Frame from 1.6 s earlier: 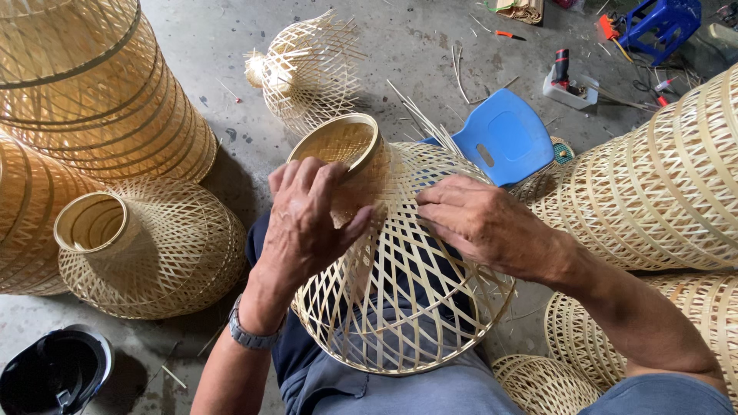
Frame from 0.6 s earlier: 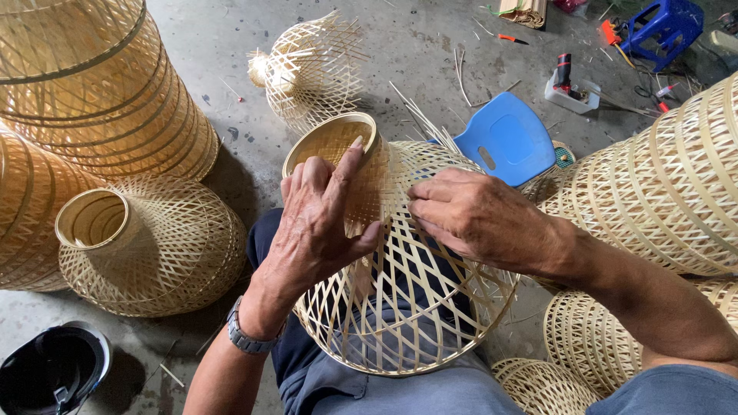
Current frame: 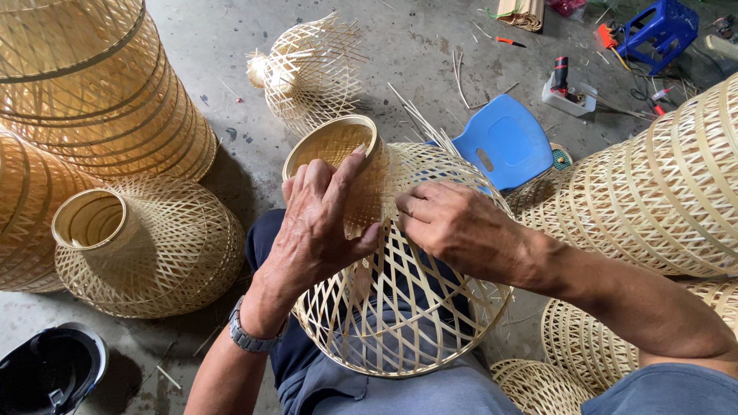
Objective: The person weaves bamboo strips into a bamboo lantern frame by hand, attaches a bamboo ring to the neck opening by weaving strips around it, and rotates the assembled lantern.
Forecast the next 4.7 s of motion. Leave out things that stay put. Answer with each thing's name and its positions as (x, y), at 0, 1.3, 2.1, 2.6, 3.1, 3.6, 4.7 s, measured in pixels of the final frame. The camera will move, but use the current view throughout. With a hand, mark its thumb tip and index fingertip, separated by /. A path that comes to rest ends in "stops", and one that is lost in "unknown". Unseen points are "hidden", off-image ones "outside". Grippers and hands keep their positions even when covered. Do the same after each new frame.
left hand: (373, 232)/(359, 149) (379, 230)/(355, 146) (379, 228)/(349, 146) (379, 227)/(349, 147) (378, 230)/(347, 151) (379, 231)/(350, 151) (367, 208)/(339, 145)
right hand: (419, 232)/(408, 216) (421, 260)/(410, 231) (430, 276)/(404, 228) (423, 283)/(403, 226) (419, 260)/(400, 229) (413, 256)/(411, 230) (431, 247)/(424, 221)

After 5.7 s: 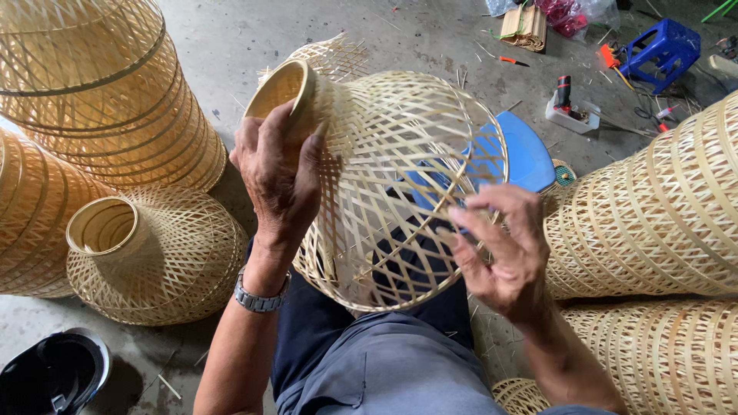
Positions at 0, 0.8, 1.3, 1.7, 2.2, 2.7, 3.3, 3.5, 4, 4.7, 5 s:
bell-shaped woven bamboo lantern frame: (383, 184) (362, 154) (400, 192) (403, 222) (413, 220) (420, 221) (409, 224) (415, 224) (391, 220) (392, 180) (392, 170)
left hand: (319, 135)/(296, 105) (296, 140)/(263, 119) (313, 155)/(298, 140) (317, 185)/(295, 166) (372, 267)/(327, 182) (369, 263)/(338, 186) (373, 250)/(279, 175) (369, 238)/(267, 177) (288, 195)/(264, 174) (296, 154)/(297, 153) (300, 158)/(303, 157)
right hand: (448, 231)/(448, 210) (481, 217)/(481, 206) (472, 199)/(403, 201) (466, 225)/(398, 218) (475, 257)/(411, 241) (493, 254)/(407, 230) (480, 253)/(405, 246) (478, 253)/(400, 250) (488, 232)/(409, 236) (467, 212)/(460, 183) (464, 212)/(457, 184)

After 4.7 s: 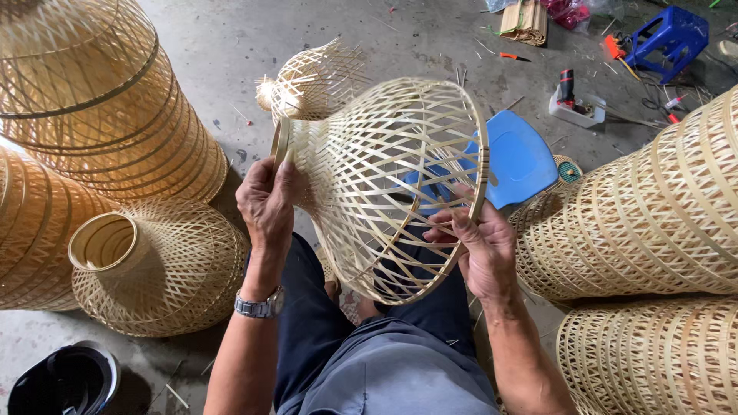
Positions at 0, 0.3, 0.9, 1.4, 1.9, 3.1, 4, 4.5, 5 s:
bell-shaped woven bamboo lantern frame: (385, 187) (385, 177) (380, 180) (373, 181) (374, 183) (373, 186) (382, 163) (381, 163) (373, 148)
left hand: (289, 163)/(291, 162) (293, 167)/(297, 165) (291, 168)/(296, 164) (288, 162)/(294, 162) (289, 164)/(295, 164) (297, 156)/(298, 154) (292, 147)/(294, 154) (291, 161)/(295, 162) (282, 164)/(290, 163)
right hand: (461, 218)/(455, 188) (458, 217)/(452, 189) (439, 210)/(447, 177) (435, 198)/(432, 184) (428, 203)/(434, 175) (405, 218)/(419, 194) (462, 208)/(457, 186) (447, 208)/(450, 189) (440, 223)/(442, 204)

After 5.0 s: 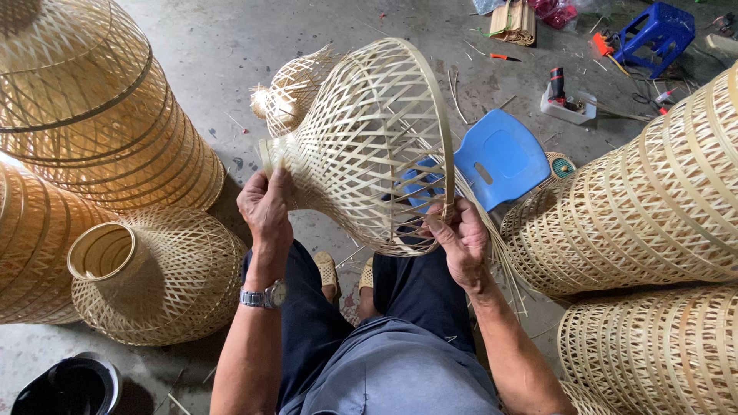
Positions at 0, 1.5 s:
bell-shaped woven bamboo lantern frame: (367, 150) (355, 137)
left hand: (278, 170)/(286, 168) (270, 183)/(279, 184)
right hand: (435, 222)/(437, 203) (444, 170)/(434, 170)

